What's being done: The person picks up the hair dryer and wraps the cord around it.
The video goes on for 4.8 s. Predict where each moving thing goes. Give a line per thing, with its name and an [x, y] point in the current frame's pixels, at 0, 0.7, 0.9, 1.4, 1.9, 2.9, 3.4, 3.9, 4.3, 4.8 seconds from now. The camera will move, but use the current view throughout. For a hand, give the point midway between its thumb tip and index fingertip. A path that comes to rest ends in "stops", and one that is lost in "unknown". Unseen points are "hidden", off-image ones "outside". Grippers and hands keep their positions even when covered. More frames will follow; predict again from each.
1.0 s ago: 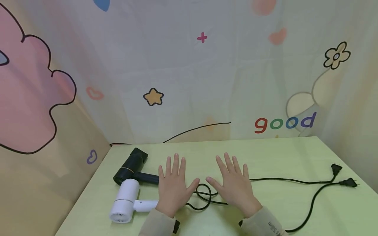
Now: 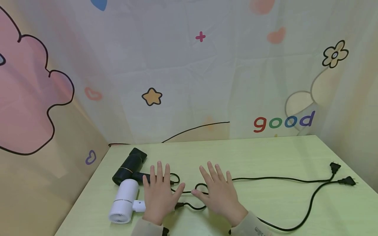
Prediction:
white hair dryer with black cord: [134, 205] [134, 205] [134, 205] [134, 205] [136, 205] [137, 206] [138, 209] [144, 199] [154, 183] [162, 170]

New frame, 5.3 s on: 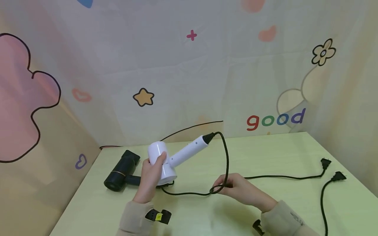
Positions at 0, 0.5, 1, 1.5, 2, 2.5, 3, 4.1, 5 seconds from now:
white hair dryer with black cord: [169, 163] [184, 170] [185, 184] [179, 185] [175, 178] [170, 174] [166, 171] [164, 163] [166, 166]
left hand: [164, 153] [180, 157] [185, 164] [178, 166] [169, 161] [164, 159] [160, 157] [157, 151] [162, 152]
right hand: [214, 186] [211, 181] [215, 171] [216, 163] [218, 162] [215, 172] [213, 192] [205, 194] [213, 189]

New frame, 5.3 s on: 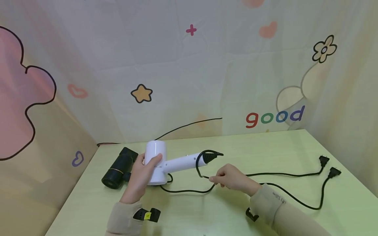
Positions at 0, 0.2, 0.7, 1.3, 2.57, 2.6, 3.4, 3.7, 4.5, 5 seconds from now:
white hair dryer with black cord: [164, 166] [164, 169] [165, 176] [166, 182] [170, 180] [170, 180] [167, 173] [166, 171] [164, 168] [164, 165]
left hand: [161, 151] [161, 153] [166, 157] [168, 161] [169, 160] [169, 160] [162, 156] [161, 154] [159, 152] [158, 151]
right hand: [213, 179] [215, 175] [218, 167] [219, 153] [216, 143] [216, 143] [214, 151] [215, 158] [219, 183] [219, 196]

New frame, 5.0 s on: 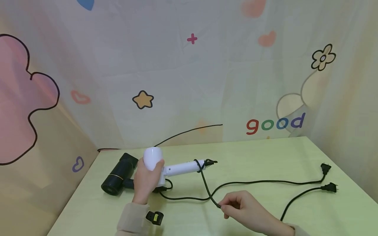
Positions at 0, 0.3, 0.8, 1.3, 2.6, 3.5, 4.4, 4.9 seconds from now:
white hair dryer with black cord: [164, 171] [164, 168] [164, 166] [166, 166] [172, 177] [180, 184] [178, 179] [176, 175]
left hand: [158, 156] [158, 154] [159, 153] [161, 152] [170, 158] [180, 162] [175, 159] [171, 156]
right hand: [220, 202] [218, 201] [213, 196] [213, 190] [220, 166] [220, 162] [216, 164] [215, 167]

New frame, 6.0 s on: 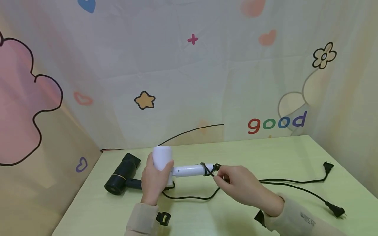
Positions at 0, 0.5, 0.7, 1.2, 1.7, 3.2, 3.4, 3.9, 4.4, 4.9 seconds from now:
right hand: [217, 178] [220, 186] [219, 188] [215, 190] [213, 187] [217, 172] [221, 175] [222, 171] [221, 167] [223, 163]

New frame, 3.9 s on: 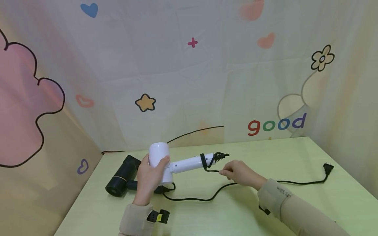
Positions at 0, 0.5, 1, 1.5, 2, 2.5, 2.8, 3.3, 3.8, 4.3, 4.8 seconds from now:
white hair dryer with black cord: [169, 168] [171, 169] [173, 172] [177, 177] [180, 182] [181, 183] [180, 182] [179, 178] [176, 173] [173, 170] [170, 168]
left hand: [166, 153] [167, 153] [170, 154] [176, 158] [180, 161] [180, 162] [179, 162] [174, 159] [169, 155] [167, 153] [165, 153]
right hand: [222, 172] [221, 168] [223, 164] [224, 162] [225, 159] [223, 159] [222, 160] [219, 165] [218, 170] [218, 178] [218, 189]

